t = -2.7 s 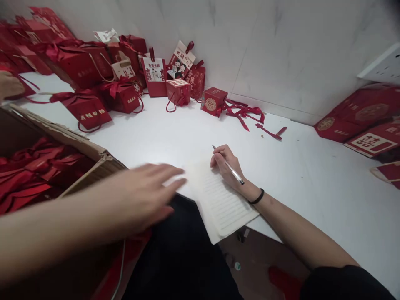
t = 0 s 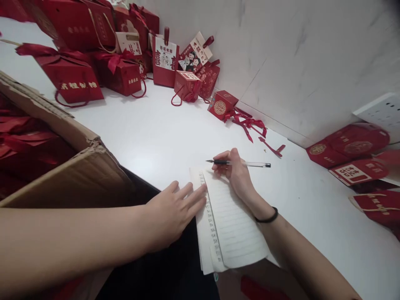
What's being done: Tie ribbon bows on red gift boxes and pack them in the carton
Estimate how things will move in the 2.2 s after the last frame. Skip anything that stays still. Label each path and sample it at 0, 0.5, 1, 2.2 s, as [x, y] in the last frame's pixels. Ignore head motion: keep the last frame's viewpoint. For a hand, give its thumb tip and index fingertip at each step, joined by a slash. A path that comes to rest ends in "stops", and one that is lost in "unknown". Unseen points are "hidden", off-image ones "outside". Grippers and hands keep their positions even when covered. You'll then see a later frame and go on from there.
clear pen with black grip: [241, 163] [239, 167] [233, 165] [233, 162]
right hand: [234, 150]/[217, 162] [211, 157]/[214, 166] [206, 166]/[217, 173] [209, 165]/[220, 172]

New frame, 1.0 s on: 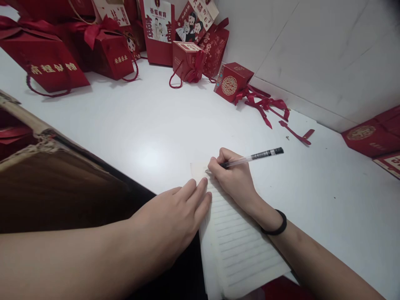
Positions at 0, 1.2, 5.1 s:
left hand: [184, 234]/[208, 201] [184, 235]/[208, 202] outside/[108, 289]

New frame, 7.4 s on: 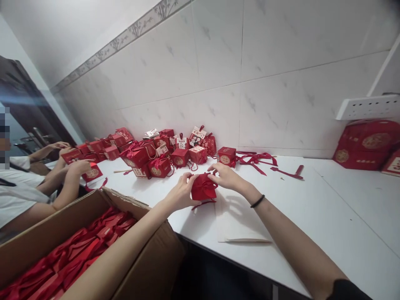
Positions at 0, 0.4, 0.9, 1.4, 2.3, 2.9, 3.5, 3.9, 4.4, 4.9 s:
red gift box with ribbon bow and gold lettering: [204, 188] [205, 190] [207, 191] [207, 192] [206, 194] [205, 194] [205, 193] [203, 197] [204, 199] [197, 201]
left hand: [201, 202]/[200, 177] [199, 191]/[199, 179] [199, 190]/[199, 186] [200, 189]/[199, 190] [199, 190]/[200, 190] [199, 190]/[199, 190] [197, 198]/[203, 189] [199, 201]/[204, 192] [201, 203]/[205, 189] [201, 202]/[204, 194]
right hand: [210, 176]/[209, 174] [210, 182]/[210, 179] [213, 183]/[215, 186] [215, 184]/[219, 189] [219, 202]/[223, 208] [224, 211]/[230, 216] [205, 209]/[206, 204] [204, 200]/[202, 197] [205, 193]/[202, 193] [207, 203]/[206, 207]

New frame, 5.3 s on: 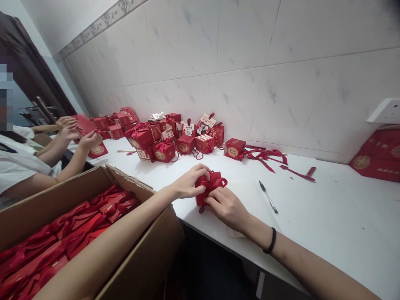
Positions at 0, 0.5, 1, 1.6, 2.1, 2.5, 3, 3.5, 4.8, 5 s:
right hand: [208, 199]/[208, 203] [209, 196]/[210, 203] [204, 207]/[207, 217] [218, 182]/[216, 178] [216, 187]/[216, 187] [218, 183]/[217, 182] [218, 182]/[218, 181] [218, 181]/[218, 184] [217, 180]/[229, 190] [220, 182]/[228, 189]

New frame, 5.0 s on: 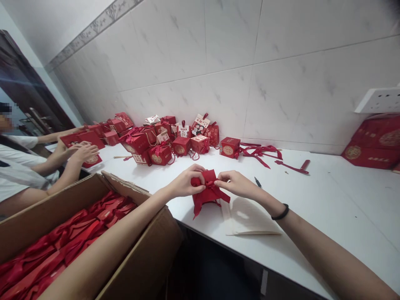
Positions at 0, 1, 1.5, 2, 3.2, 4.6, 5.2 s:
left hand: [203, 187]/[203, 187] [201, 189]/[199, 188] [204, 186]/[201, 193] [203, 189]/[201, 189] [197, 186]/[199, 183] [191, 178]/[192, 184] [191, 183]/[195, 182]
right hand: [214, 182]/[223, 188] [216, 183]/[224, 191] [183, 165]/[179, 162] [206, 181]/[210, 184] [215, 181]/[221, 188] stops

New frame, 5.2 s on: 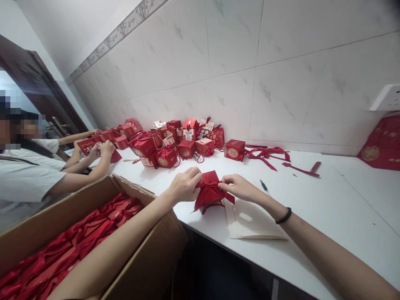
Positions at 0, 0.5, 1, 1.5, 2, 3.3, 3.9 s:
red gift box with ribbon bow and gold lettering: [210, 190] [211, 190] [211, 191] [214, 194] [213, 194] [210, 200] [210, 200]
left hand: [194, 185]/[198, 185] [198, 188]/[199, 184] [199, 182]/[197, 187] [201, 180]/[197, 187] [202, 190]/[200, 186] [198, 180]/[201, 177] [199, 183]/[201, 181]

